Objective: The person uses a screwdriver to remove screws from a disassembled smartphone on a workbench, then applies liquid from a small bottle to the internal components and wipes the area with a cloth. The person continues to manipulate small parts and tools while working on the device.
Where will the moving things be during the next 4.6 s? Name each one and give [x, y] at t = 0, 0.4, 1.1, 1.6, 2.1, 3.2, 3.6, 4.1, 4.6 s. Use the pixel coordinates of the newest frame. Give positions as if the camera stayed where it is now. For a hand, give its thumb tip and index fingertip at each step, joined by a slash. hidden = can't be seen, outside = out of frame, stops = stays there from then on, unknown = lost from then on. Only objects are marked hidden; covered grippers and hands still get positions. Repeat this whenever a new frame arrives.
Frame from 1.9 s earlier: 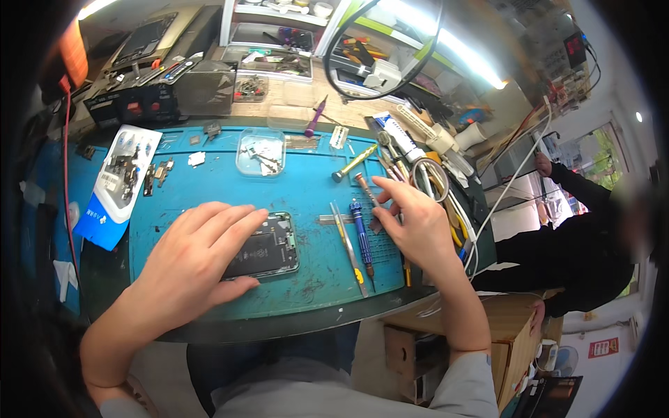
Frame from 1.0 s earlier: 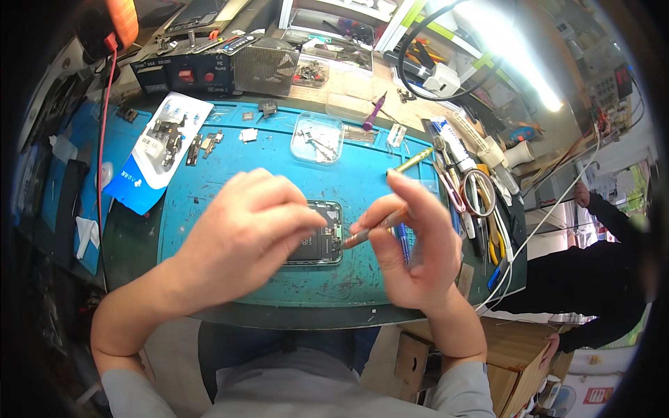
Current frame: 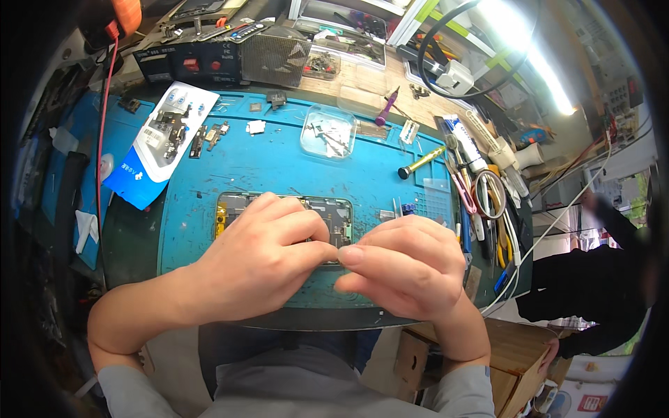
silver and copper screwdriver: hidden hidden hidden hidden hidden [367, 242] [388, 235] [381, 239] [382, 239]
left hand: [309, 265]/[331, 259] [325, 265]/[319, 260] [319, 249]/[321, 241] [330, 275]/[366, 209] [338, 263]/[379, 203] [353, 266]/[369, 208] [326, 253]/[329, 237] [324, 253]/[334, 240] [331, 257]/[339, 243]
right hand: [342, 275]/[334, 250] [353, 286]/[328, 251] [358, 264]/[332, 227] [349, 267]/[324, 239] [339, 273]/[326, 229] [345, 254]/[351, 193] [380, 238]/[409, 163] [364, 239]/[373, 179] [363, 242]/[375, 180]

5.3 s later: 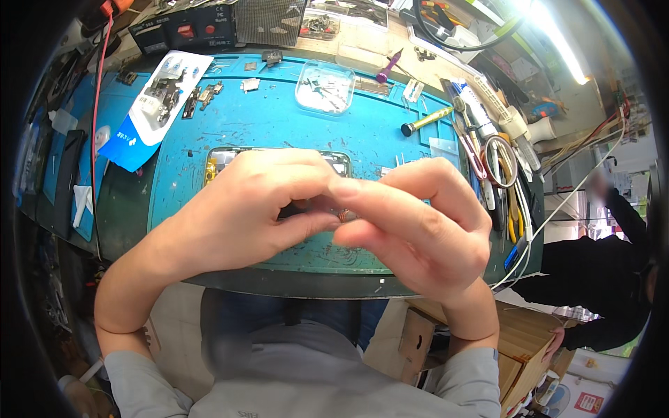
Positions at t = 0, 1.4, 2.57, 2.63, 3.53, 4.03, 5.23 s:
opened smartphone: [282, 178] [282, 178] [282, 178] [282, 178] [296, 187] [270, 201] [267, 199]
metal tweezers with yellow band: [407, 210] [407, 210] [407, 210] [407, 210] [394, 163] [348, 218] [344, 224]
left hand: [334, 220]/[346, 200] [354, 230]/[375, 142] [325, 214]/[329, 198] [322, 212]/[329, 199] [292, 236]/[323, 155] [273, 276]/[306, 242] [280, 259]/[309, 246]
right hand: [335, 238]/[332, 187] [341, 218]/[321, 163] [412, 186]/[471, 93] [428, 180]/[488, 91] [396, 208]/[397, 178] [371, 223]/[363, 210] [358, 228]/[354, 215]

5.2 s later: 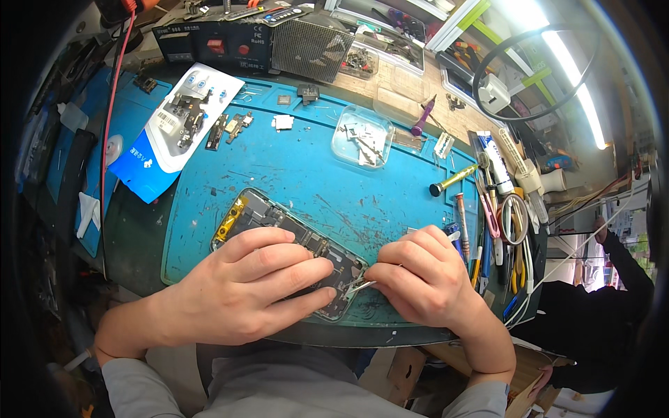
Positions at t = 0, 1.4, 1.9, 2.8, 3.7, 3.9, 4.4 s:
metal tweezers with yellow band: [368, 283] [409, 315] [401, 326] [388, 337] [450, 226] [442, 200] [369, 189]
left hand: [298, 304]/[329, 297] [308, 313]/[332, 285] [306, 313]/[330, 286] [307, 312]/[335, 283] [239, 195]/[243, 140] [237, 201]/[243, 144] [238, 228]/[243, 161]
right hand: [376, 281]/[375, 271] [371, 314]/[370, 296] [368, 315]/[367, 304] [362, 322]/[355, 314] [426, 203]/[427, 192] [401, 196]/[396, 174] [339, 175]/[340, 156]

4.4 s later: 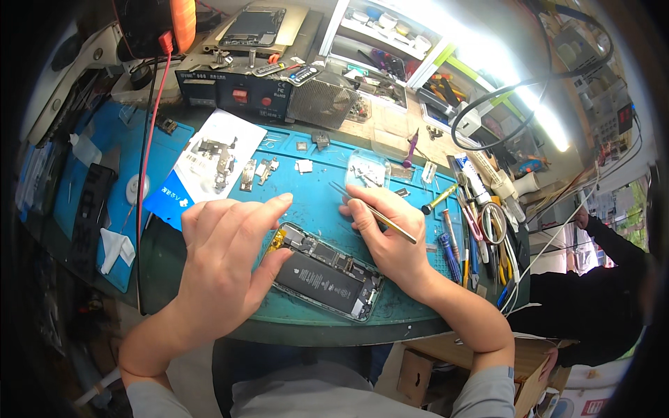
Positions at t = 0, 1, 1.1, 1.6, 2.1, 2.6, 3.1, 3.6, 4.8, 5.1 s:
opened smartphone: [323, 272] [323, 272] [323, 272] [323, 272] [334, 283] [335, 281] [350, 273] stops
metal tweezers with yellow band: [376, 214] [456, 211] [454, 212] [441, 220] [467, 277] [464, 283] [461, 290] [461, 290] hidden hidden
blue screwdriver: [452, 259] [452, 259] [452, 259] [452, 259] [452, 259] [452, 259] [452, 259] [452, 259] [480, 257] [438, 275]
left hand: [275, 255]/[286, 200] [272, 253]/[281, 197] [273, 253]/[283, 198] [270, 250]/[279, 195] [304, 308]/[334, 238] [311, 316]/[328, 245] [311, 309]/[332, 248] [314, 297]/[356, 240] [358, 271]/[374, 257] [363, 289]/[382, 279]
right hand: [351, 206]/[349, 190] [428, 200]/[415, 186] [432, 201]/[420, 189] [423, 210]/[414, 198] [472, 251]/[465, 233] [443, 264]/[448, 244] [463, 261]/[466, 252] [460, 238]/[464, 227] [477, 250]/[485, 235] [407, 285]/[433, 236]

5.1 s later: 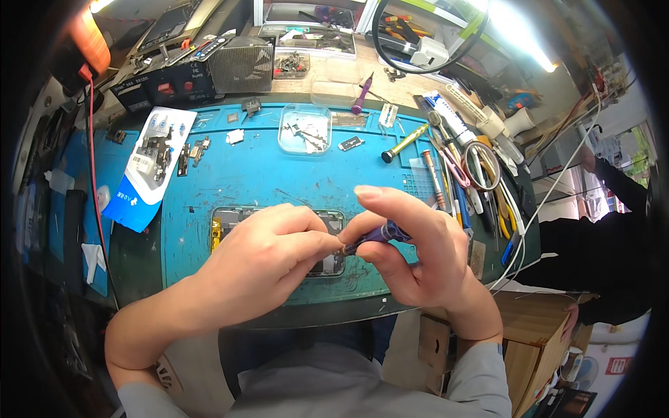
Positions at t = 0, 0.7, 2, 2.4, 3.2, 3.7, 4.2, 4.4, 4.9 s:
blue screwdriver: [378, 235] [370, 244] [372, 243] [370, 246] hidden hidden [352, 250] [370, 243] [370, 242]
left hand: [317, 261]/[337, 247] [316, 262]/[335, 246] [328, 255]/[330, 243] [325, 254]/[333, 241] [326, 255]/[319, 246] [326, 259]/[325, 243] [322, 255]/[324, 245] stops
right hand: [351, 252]/[363, 184] [342, 261]/[344, 209] [349, 255]/[348, 203] [347, 258]/[344, 210] [347, 262]/[337, 229] [360, 259]/[331, 236] [353, 254]/[333, 216] [348, 262]/[344, 203] [342, 274]/[344, 207]

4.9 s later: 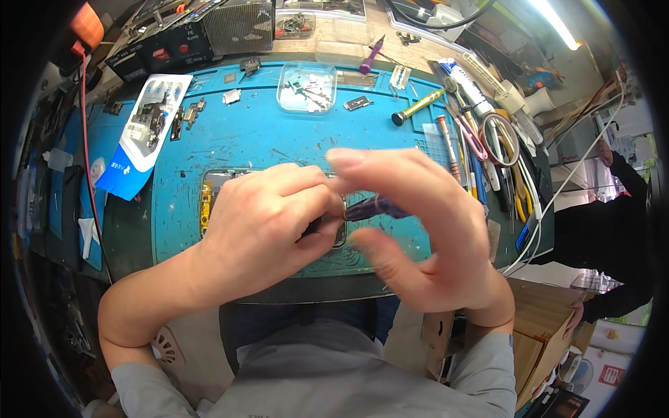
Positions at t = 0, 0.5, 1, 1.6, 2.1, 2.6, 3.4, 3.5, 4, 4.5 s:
silver and copper screwdriver: [448, 146] [448, 146] [448, 146] [448, 146] [448, 146] [466, 148] [322, 196] [328, 208] hidden hidden
blue screwdriver: [374, 207] [377, 206] [409, 201] [462, 140] [424, 170] [434, 178] stops
tiny silver screw: hidden hidden [342, 216] [307, 168] [279, 128] stops
left hand: [326, 221]/[324, 215] [327, 221]/[323, 215] [328, 223]/[326, 208] [253, 129]/[257, 115] [261, 140]/[257, 125] [279, 258]/[307, 167] [304, 257]/[337, 240] [302, 261]/[338, 245] [307, 260]/[335, 244] [307, 244]/[333, 229]
right hand: [341, 244]/[343, 161] [342, 243]/[341, 149] [372, 222]/[427, 102] [445, 142]/[498, 63] [409, 178]/[421, 140] [471, 145]/[476, 111] [363, 244]/[366, 197] [363, 247]/[360, 206] [356, 269]/[335, 249] [359, 285]/[334, 250]

